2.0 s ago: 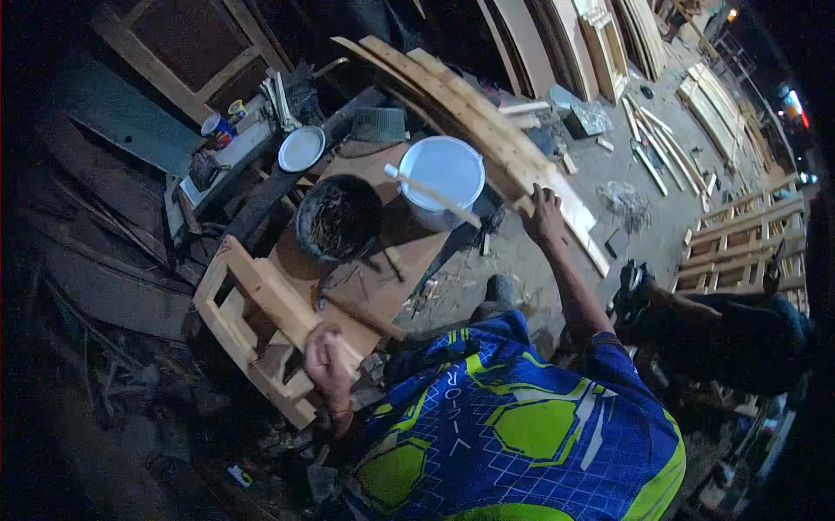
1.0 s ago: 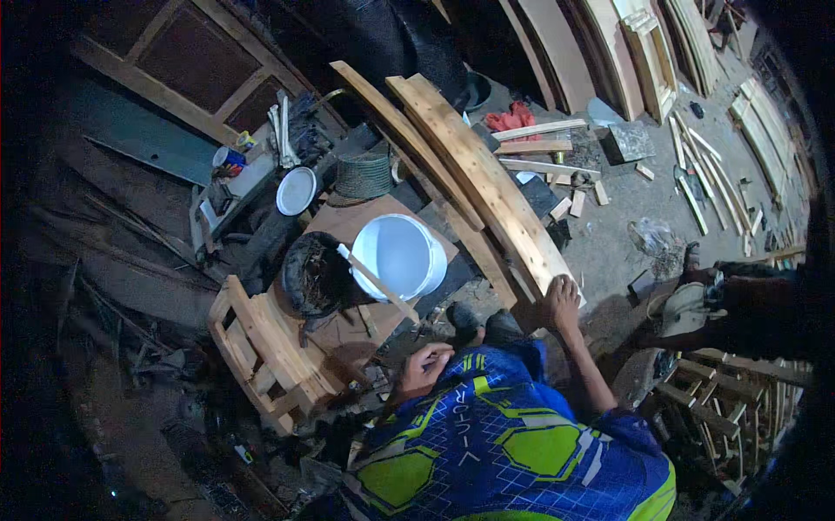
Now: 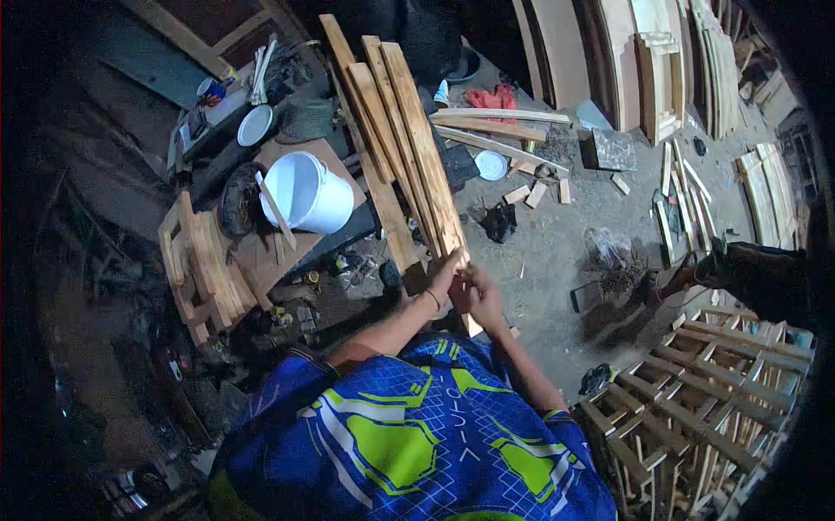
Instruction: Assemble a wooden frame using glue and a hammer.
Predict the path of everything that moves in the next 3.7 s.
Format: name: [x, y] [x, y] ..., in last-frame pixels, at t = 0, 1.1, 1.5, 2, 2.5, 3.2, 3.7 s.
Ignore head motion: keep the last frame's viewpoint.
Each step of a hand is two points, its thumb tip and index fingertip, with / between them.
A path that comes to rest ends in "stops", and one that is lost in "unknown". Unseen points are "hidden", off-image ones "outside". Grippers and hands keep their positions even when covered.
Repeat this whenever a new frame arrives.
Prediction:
long wooden plank: [428, 163] [515, 154] [498, 277] [353, 271] [401, 352] [363, 356] [371, 346]
long wooden plank: [407, 156] [494, 113] [540, 139] [445, 164] [456, 292] [383, 329] [378, 329]
long wooden plank: [417, 163] [494, 145] [479, 245] [342, 259] [399, 340] [359, 351] [366, 340]
left hand: [461, 249]/[468, 264] [485, 338]/[485, 300] [387, 337]/[395, 245] [371, 364]/[344, 317] [372, 376]/[359, 352] [367, 353]/[361, 337] [371, 342]/[368, 326]
right hand: [466, 287]/[463, 273] [496, 177]/[504, 189] [468, 317]/[486, 295] [404, 369]/[418, 312] [380, 377]/[382, 349] [360, 374]/[348, 335] [351, 335]/[343, 305]

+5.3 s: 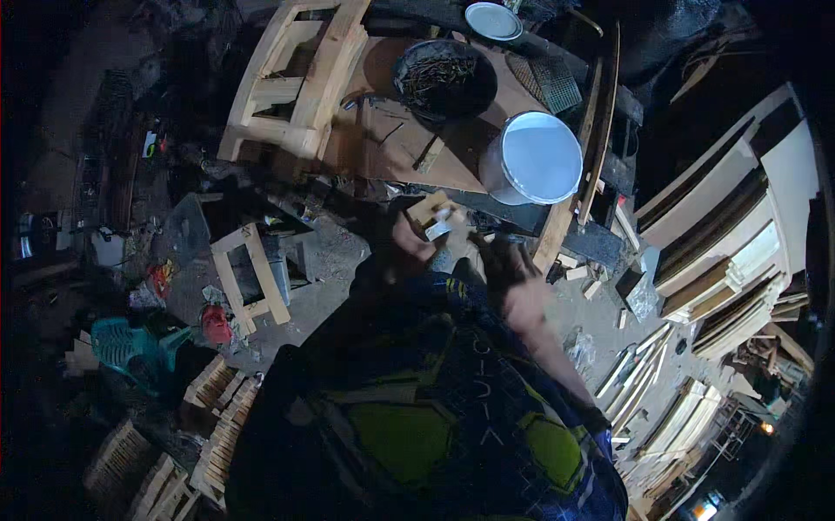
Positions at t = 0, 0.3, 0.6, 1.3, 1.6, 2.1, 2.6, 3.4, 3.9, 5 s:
long wooden plank: [438, 227] [417, 224] [419, 205] [415, 205] [413, 204] [418, 199] [415, 199] [414, 198] [415, 201] [409, 206]
long wooden plank: [428, 208] [412, 210] [411, 190] [408, 192] [405, 190] [410, 184] [405, 186] [405, 183] [406, 188] [401, 197]
long wooden plank: [433, 218] [415, 217] [415, 198] [411, 198] [410, 197] [413, 192] [410, 193] [410, 190] [411, 195] [412, 214]
thin wooden glue stick: hidden [532, 191] [565, 157] [551, 162] [528, 163] [555, 171] [439, 214] [431, 211] [418, 219] [526, 160]
left hand: [439, 246]/[440, 212] [424, 232]/[419, 210] [424, 215]/[418, 199] [421, 215]/[409, 194] [421, 214]/[412, 194] [424, 212]/[411, 194] [422, 212]/[404, 189] [424, 210]/[411, 187] [417, 209]/[407, 189] [406, 217]/[410, 210]
right hand: [500, 277]/[489, 252] [541, 218]/[540, 201] [575, 165]/[573, 164] [560, 171]/[556, 163] [532, 171]/[529, 157] [567, 190]/[556, 180] [443, 236]/[437, 225] [436, 235]/[434, 224] [420, 240]/[412, 216] [526, 153]/[533, 147]

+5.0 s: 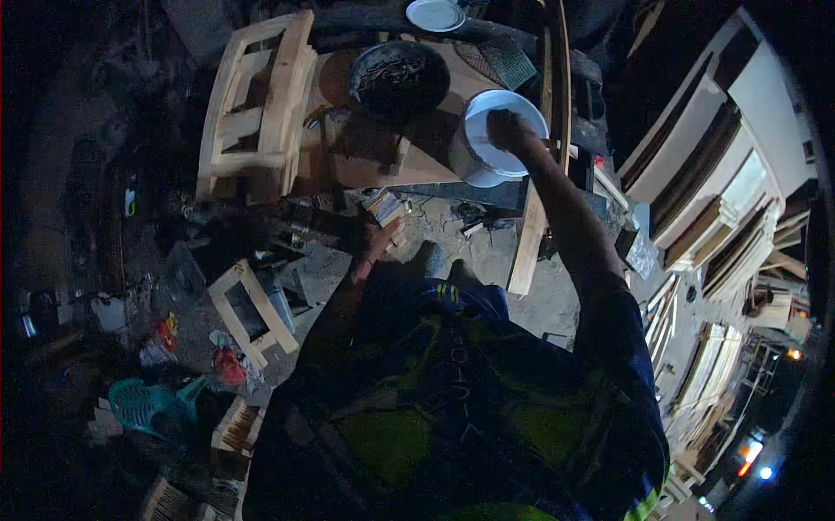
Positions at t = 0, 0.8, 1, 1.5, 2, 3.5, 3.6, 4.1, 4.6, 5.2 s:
long wooden plank: [389, 210] [390, 206] [388, 210] [390, 208] [410, 217] [395, 221] [396, 222] [406, 224] [443, 244] [429, 226]
long wooden plank: [380, 202] [380, 201] [378, 200] [381, 202] [404, 209] [355, 205] [359, 205] [379, 225] [377, 215] [375, 212]
long wooden plank: [394, 216] [392, 211] [391, 216] [392, 214] [415, 224] [466, 207] stops
thin wooden glue stick: [493, 141] [424, 206] [400, 207] [423, 183] [485, 126] [503, 138] stops
left hand: [388, 221]/[391, 214] [398, 220]/[394, 211] [393, 219]/[389, 208] [400, 224]/[394, 214] [417, 237]/[407, 223] [368, 219]/[366, 206] [372, 217]/[370, 201] [385, 238]/[378, 226] [374, 215]/[368, 209] [366, 213]/[363, 207]
right hand: [491, 132]/[497, 125] [441, 224]/[427, 206] [417, 234]/[407, 213] [436, 211]/[431, 198] [498, 120]/[498, 108] [443, 219]/[476, 202] [441, 219]/[479, 201] [399, 236]/[422, 202] [453, 251]/[458, 241] [440, 234]/[446, 218]

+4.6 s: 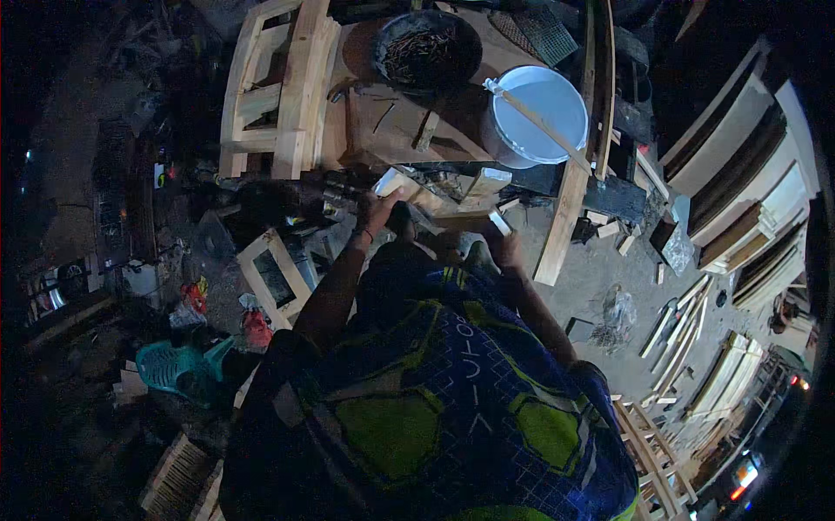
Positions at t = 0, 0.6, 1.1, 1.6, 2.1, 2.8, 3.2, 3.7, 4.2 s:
long wooden plank: [472, 223] [458, 203] [472, 195] [476, 212] [460, 222] [461, 207] [448, 234] [380, 207] [245, 194]
long wooden plank: [404, 190] [402, 187] [390, 184] [431, 182] [461, 186] [471, 178] stops
wooden-handled claw hammer: [351, 122] [351, 122] [351, 122] [351, 122] [351, 122] [351, 122] [351, 122] [351, 122] [362, 107]
left hand: [401, 189]/[396, 182] [393, 187]/[391, 180] [383, 178]/[377, 168] [429, 176]/[421, 165] [449, 203]/[435, 165] [456, 220]/[447, 199] [442, 238]/[453, 223] [351, 210]/[350, 198] [218, 171]/[237, 160]
right hand: [481, 231]/[488, 221] [468, 213]/[476, 196] [487, 202]/[491, 196] [491, 217]/[491, 213] [473, 229]/[477, 215] [475, 218]/[478, 203] [487, 250]/[489, 242] [397, 150]/[402, 134] [374, 118]/[380, 111]

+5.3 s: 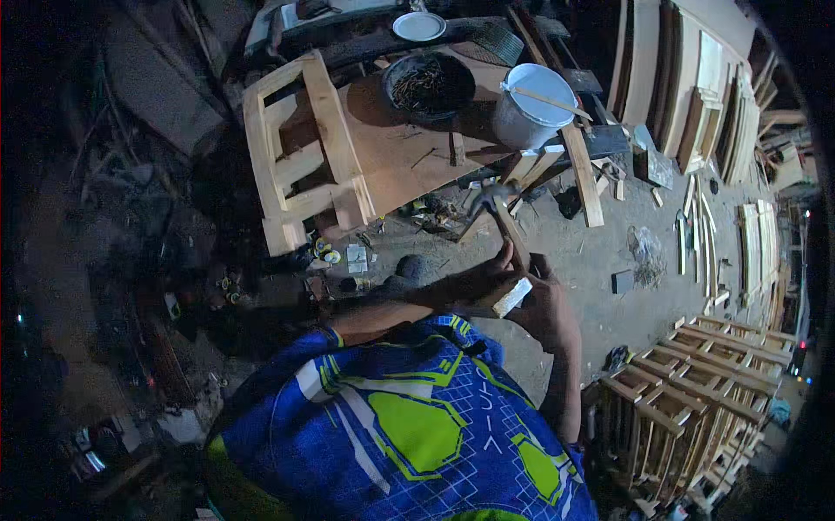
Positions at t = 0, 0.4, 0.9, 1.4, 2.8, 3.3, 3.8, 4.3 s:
long wooden plank: [496, 302] [481, 310] [496, 325] [558, 349] [575, 297] [580, 296] stops
wooden-handled claw hammer: [508, 231] [526, 279] [541, 305] [602, 341] [627, 301] [637, 289] stops
small rectangular wooden frame: [303, 150] [302, 151] [297, 142] [284, 108] [566, 326] [569, 318] [576, 315] [576, 312]
left hand: [505, 273]/[505, 275] [332, 115]/[352, 98] [308, 101]/[325, 98] [251, 82]/[253, 36] [599, 275]/[580, 282] [603, 272]/[585, 280] [610, 269]/[592, 277] [610, 268]/[596, 272]
right hand: [504, 313]/[510, 276] [496, 326]/[512, 314] [494, 345]/[514, 332] [572, 365]/[581, 363] [584, 314]/[596, 307] stops

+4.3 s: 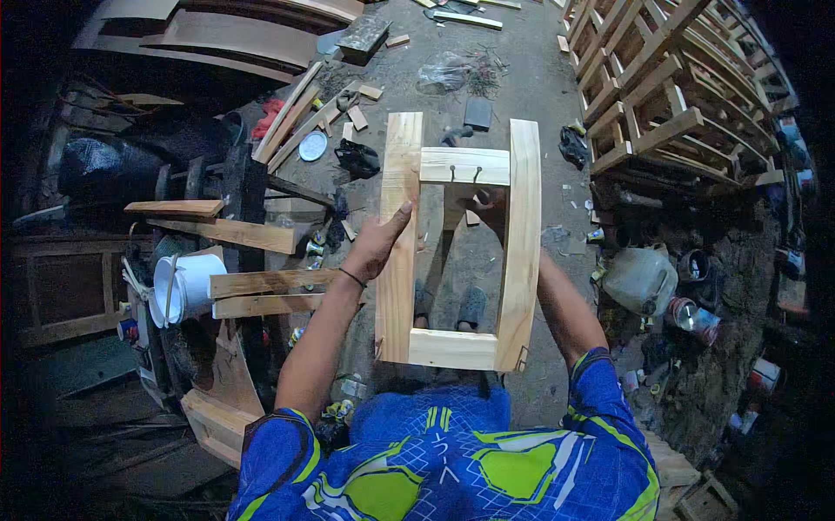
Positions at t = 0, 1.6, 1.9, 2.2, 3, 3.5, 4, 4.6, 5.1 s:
wooden-handled claw hammer: [459, 143] [465, 145] [521, 192] [573, 244] [517, 241] [504, 236] [520, 222] [736, 369] [682, 409]
small rectangular wooden frame: [459, 246] [449, 258] [445, 259] [444, 260] [447, 259] [448, 262] stops
left hand: [407, 201]/[416, 211] [404, 215]/[409, 219] [402, 213]/[411, 219] [401, 214]/[404, 223] [403, 222]/[406, 232] [405, 225]/[405, 229] [404, 227]/[405, 229] [402, 226]/[401, 232] [406, 228]/[409, 238]
right hand: [470, 218]/[472, 199] [468, 228]/[473, 211] [501, 231]/[507, 219] [561, 267]/[572, 243] [521, 278]/[540, 263] [524, 279]/[536, 267] [528, 272]/[540, 264] [632, 343]/[615, 296] [557, 305]/[561, 291]

